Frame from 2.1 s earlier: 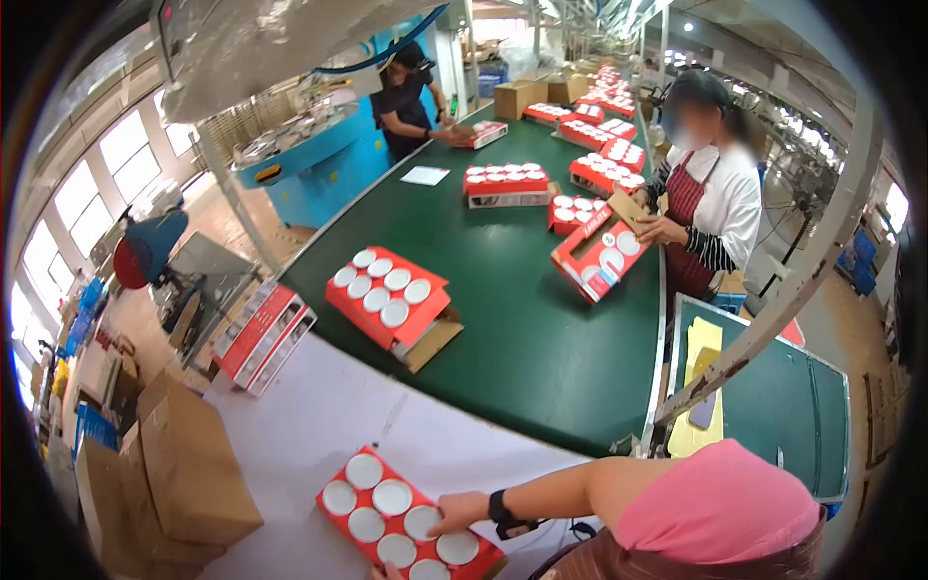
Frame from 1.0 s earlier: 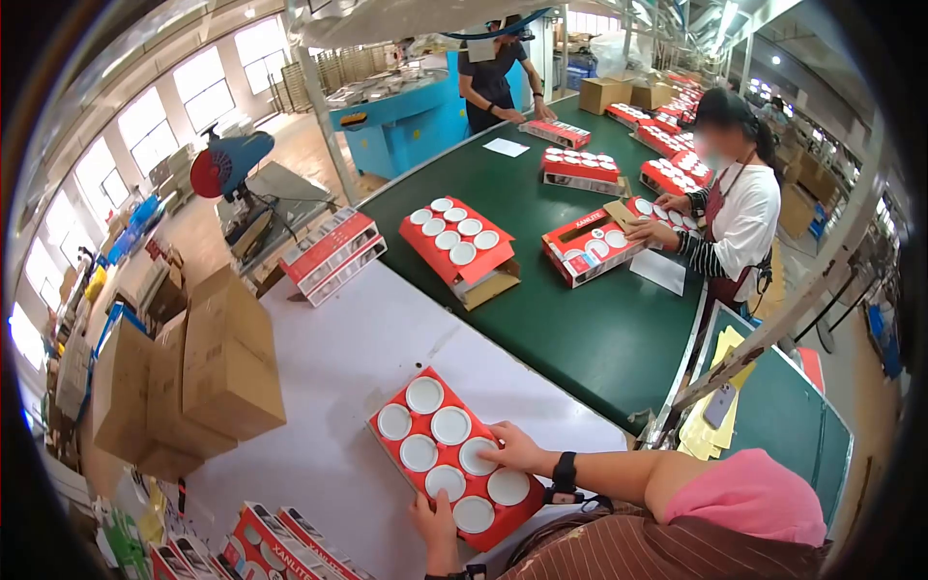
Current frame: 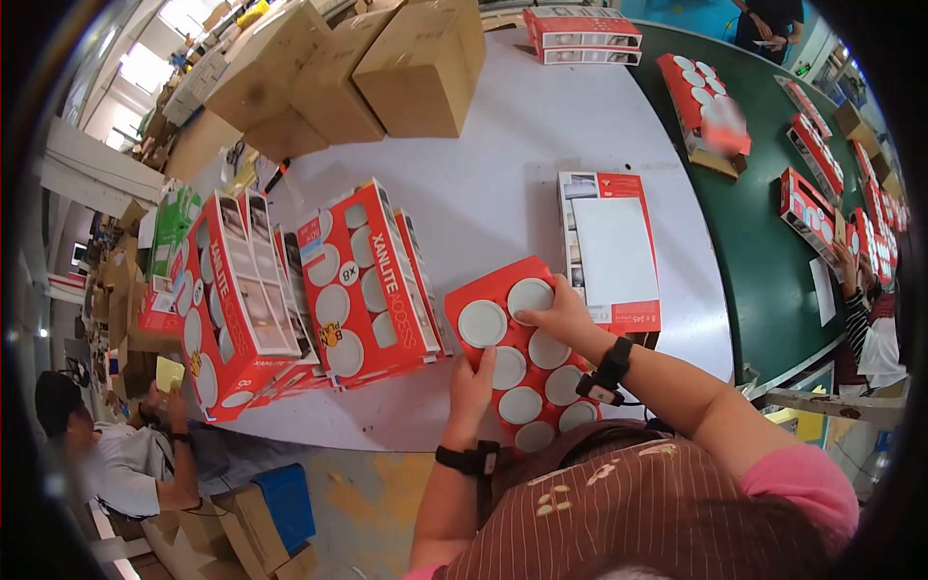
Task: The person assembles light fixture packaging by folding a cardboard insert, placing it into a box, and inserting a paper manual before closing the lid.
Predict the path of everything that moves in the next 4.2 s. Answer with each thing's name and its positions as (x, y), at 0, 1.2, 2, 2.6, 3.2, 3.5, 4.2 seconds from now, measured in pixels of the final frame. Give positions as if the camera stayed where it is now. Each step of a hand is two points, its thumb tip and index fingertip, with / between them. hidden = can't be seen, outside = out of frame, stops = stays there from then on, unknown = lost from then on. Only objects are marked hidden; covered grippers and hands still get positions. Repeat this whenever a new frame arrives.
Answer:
red cardboard insert with eight white lights: (522, 357) (519, 363) (528, 357) (558, 355) stops
red Xanlite packaging box: (609, 257) (609, 257) (609, 257) (609, 257) (620, 251) (657, 220) (639, 248)
white paper manual: (615, 249) (615, 249) (620, 247) (624, 249) (507, 310) (474, 309) (589, 270)
left hand: (490, 347)/(483, 344) (479, 323)/(472, 330) (483, 321)/(470, 336) (534, 346)/(525, 328) (505, 329)/(473, 293) (471, 337)/(442, 296) (602, 331)/(601, 309)
right hand: (520, 313)/(545, 286) (540, 382)/(527, 346) (620, 308)/(629, 271) (670, 281)/(670, 273) (645, 312)/(637, 281) (684, 262)/(686, 241) (678, 334)/(674, 308)

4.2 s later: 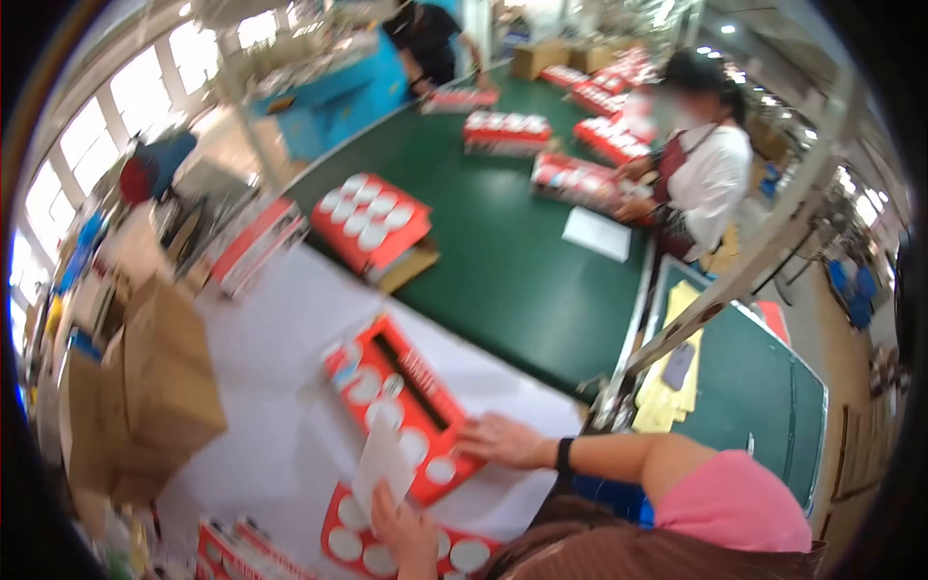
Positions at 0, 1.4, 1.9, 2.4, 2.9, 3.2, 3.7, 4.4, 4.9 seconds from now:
red cardboard insert with eight white lights: (399, 545) (399, 545) (399, 545) (399, 545) (399, 545) (399, 545) (399, 545) (394, 547) (417, 543)
red Xanlite packaging box: (406, 406) (411, 394) (407, 412) (414, 432) (422, 453) (411, 439) (377, 383) (375, 366) (375, 366)
white paper manual: (383, 464) (394, 401) (395, 415) (378, 424) (361, 434) (323, 412) (327, 440) outside outside
left hand: (421, 511)/(403, 500) (431, 461)/(416, 443) (416, 477)/(398, 451) unknown
right hand: (486, 448)/(461, 439) (496, 421)/(476, 397) (485, 434)/(446, 408) unknown

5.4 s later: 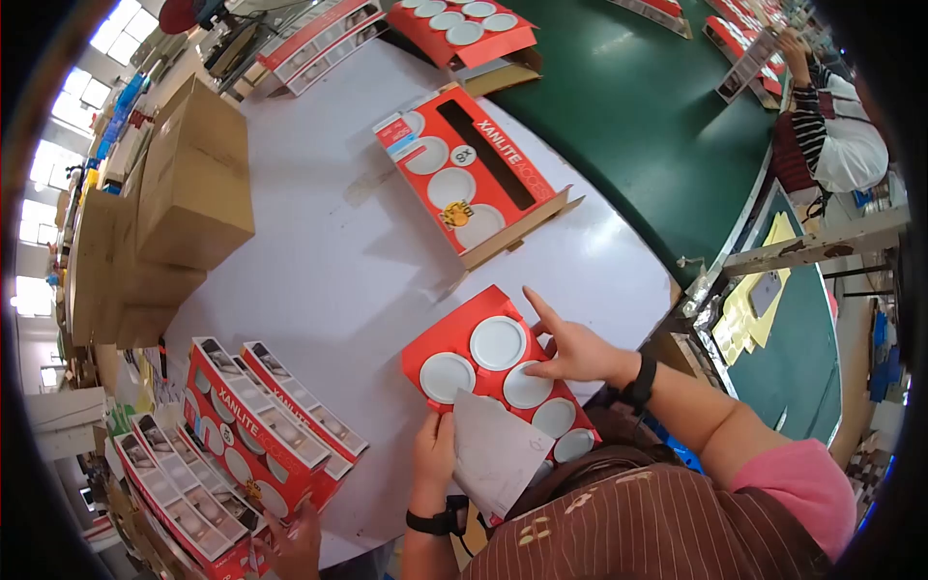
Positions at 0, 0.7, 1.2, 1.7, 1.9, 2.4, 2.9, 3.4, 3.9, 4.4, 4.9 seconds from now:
red cardboard insert with eight white lights: (502, 386) (608, 334) (587, 298) (547, 262) (527, 252) (573, 296) (573, 296) (573, 296) (573, 296) (573, 296) (607, 306)
red Xanlite packaging box: (467, 171) (467, 171) (467, 171) (467, 171) (467, 171) (437, 143) (463, 179) (476, 221) (496, 244) (529, 287) (557, 279)
white paper manual: (496, 452) (540, 368) (540, 334) (501, 310) (489, 311) (485, 297) (496, 350) (490, 397) (503, 423) (514, 455) (519, 458)
left hand: (448, 414)/(453, 420) (502, 331)/(502, 338) (494, 294)/(492, 305) (456, 278)/(463, 286) (443, 281)/(445, 285) (433, 251)/(422, 246) (457, 299)/(452, 296) (471, 344)/(470, 336) (488, 375)/(489, 365) (518, 427)/(523, 415) (518, 423)/(495, 396)
right hand: (530, 369)/(529, 287) (591, 278)/(576, 232) (565, 244)/(561, 213) (536, 218)/(532, 196) (542, 190)/(541, 176) (531, 181)/(526, 181) (565, 220)/(565, 220) (586, 257)/(585, 259) (604, 285)/(604, 286) (640, 334)/(635, 334) (656, 334)/(649, 331)

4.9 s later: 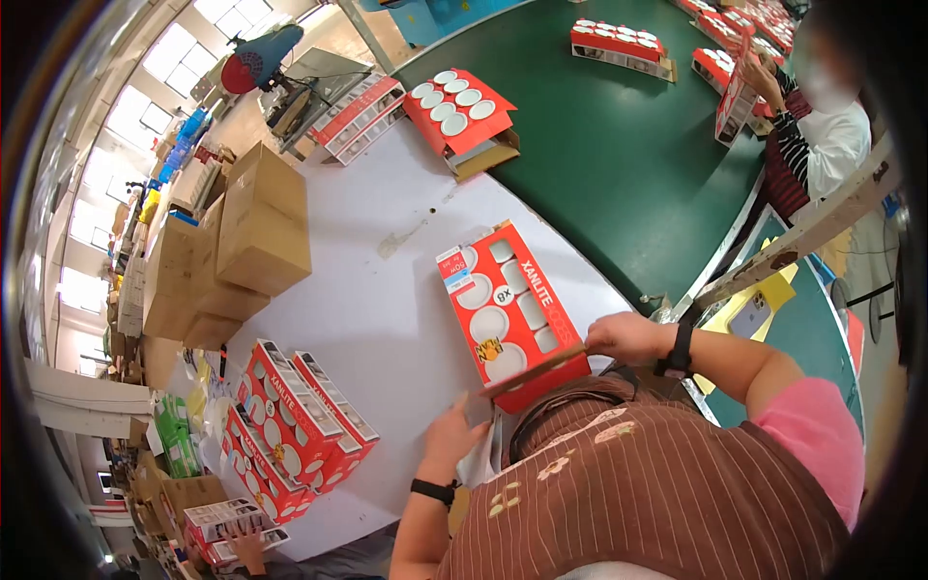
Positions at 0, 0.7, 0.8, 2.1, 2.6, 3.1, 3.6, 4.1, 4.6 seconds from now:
red cardboard insert with eight white lights: (531, 328) (525, 276) (524, 274) (534, 268) (534, 284) hidden hidden hidden hidden
red Xanlite packaging box: (510, 312) (522, 272) (521, 268) (540, 242) (534, 278) (535, 267) (526, 263) (528, 257) (520, 252)
white paper manual: (483, 452) (499, 390) (507, 382) (500, 383) (577, 148) (483, 251) (491, 228) (456, 269) (489, 257)
left hand: (483, 423)/(469, 401) (470, 310)/(452, 304) (472, 301)/(459, 288) (461, 278)/(475, 276) (510, 317)/(492, 289) (525, 323)/(519, 299) (521, 321)/(517, 297) (519, 320)/(517, 292) (517, 318)/(516, 288)
right hand: (592, 355)/(589, 354) (621, 275)/(609, 261) (624, 289)/(605, 222) (561, 393)/(522, 376) (619, 209)/(601, 199) (560, 251)/(539, 239) (559, 252)/(544, 234) (568, 254)/(574, 252) (569, 275)/(573, 259)

